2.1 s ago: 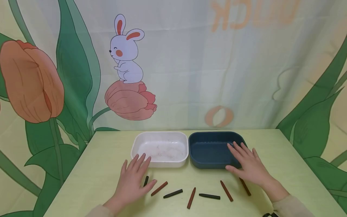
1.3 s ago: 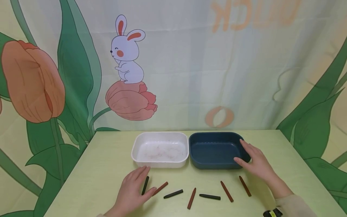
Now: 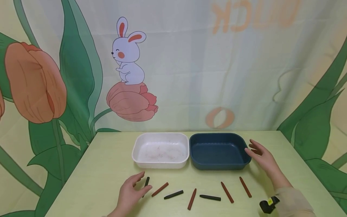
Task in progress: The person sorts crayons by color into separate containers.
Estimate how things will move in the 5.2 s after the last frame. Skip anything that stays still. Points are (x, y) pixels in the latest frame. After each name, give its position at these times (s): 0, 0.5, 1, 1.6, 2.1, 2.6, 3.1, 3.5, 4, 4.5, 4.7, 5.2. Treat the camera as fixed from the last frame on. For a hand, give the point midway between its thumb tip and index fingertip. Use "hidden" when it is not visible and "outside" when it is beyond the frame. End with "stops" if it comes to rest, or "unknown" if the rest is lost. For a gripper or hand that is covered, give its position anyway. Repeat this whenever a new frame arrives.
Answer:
black crayon: (146, 185) (146, 185) (146, 185) (146, 185) (146, 184) (147, 185) (146, 182) (148, 180) (155, 175) (162, 168) (165, 167) (181, 159)
left hand: (151, 173) (150, 174) (150, 177) (151, 179) (149, 179) (149, 180) (148, 178) (151, 176) (157, 171) (163, 164) (167, 163) (181, 156)

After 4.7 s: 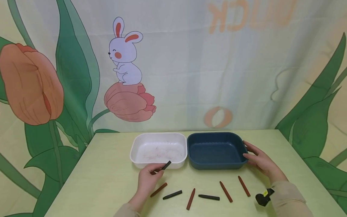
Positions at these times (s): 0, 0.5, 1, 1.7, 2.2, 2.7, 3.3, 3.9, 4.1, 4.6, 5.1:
black crayon: (164, 168) (179, 160) (193, 160) (203, 151) (205, 144) (205, 143) (204, 147) (203, 152) stops
left hand: (165, 163) (180, 156) (194, 155) (202, 147) (204, 141) (203, 140) (204, 137) (204, 141) (202, 143) (196, 147) (190, 152)

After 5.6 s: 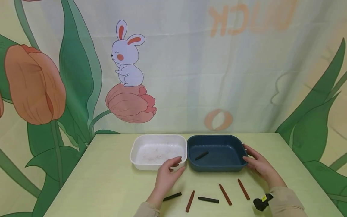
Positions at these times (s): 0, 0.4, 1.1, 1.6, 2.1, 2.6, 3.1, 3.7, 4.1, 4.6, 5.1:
black crayon: (172, 197) (172, 197) (172, 197) (172, 197) (172, 197) (173, 196) (176, 192) (179, 185) (185, 181) (190, 173) (195, 168)
left hand: (182, 158) (178, 160) (177, 170) (178, 182) (176, 189) (175, 190) (178, 186) (180, 179) (186, 175) (191, 167) (195, 163)

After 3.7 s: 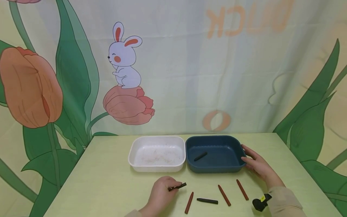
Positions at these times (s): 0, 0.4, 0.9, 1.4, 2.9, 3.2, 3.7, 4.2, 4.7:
black crayon: (177, 187) (183, 183) (188, 174) (193, 169) (206, 158) (209, 156) (206, 156) (206, 153) (208, 148)
left hand: (179, 181) (185, 176) (189, 168) (194, 164) (206, 153) (209, 151) (207, 150) (206, 148) (207, 142)

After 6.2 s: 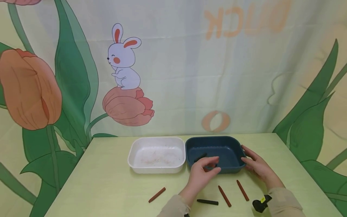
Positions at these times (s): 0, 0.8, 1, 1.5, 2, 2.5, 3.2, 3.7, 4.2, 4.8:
black crayon: (208, 201) (208, 201) (208, 201) (208, 201) (208, 201) (210, 200) (210, 190) (206, 175) (204, 165) (203, 161)
left hand: (216, 159) (214, 183) (213, 186) (211, 193) (209, 194) (209, 193) (209, 183) (205, 170) (205, 161) (204, 157)

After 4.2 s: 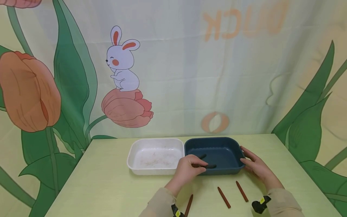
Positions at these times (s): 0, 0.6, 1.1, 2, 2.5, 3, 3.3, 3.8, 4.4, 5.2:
black crayon: (203, 166) (202, 162) (200, 156) (200, 150) (202, 163) stops
left hand: (204, 162) (203, 158) (200, 152) (202, 146) (200, 146) (196, 150) (191, 152) (175, 162) (164, 174) (165, 185)

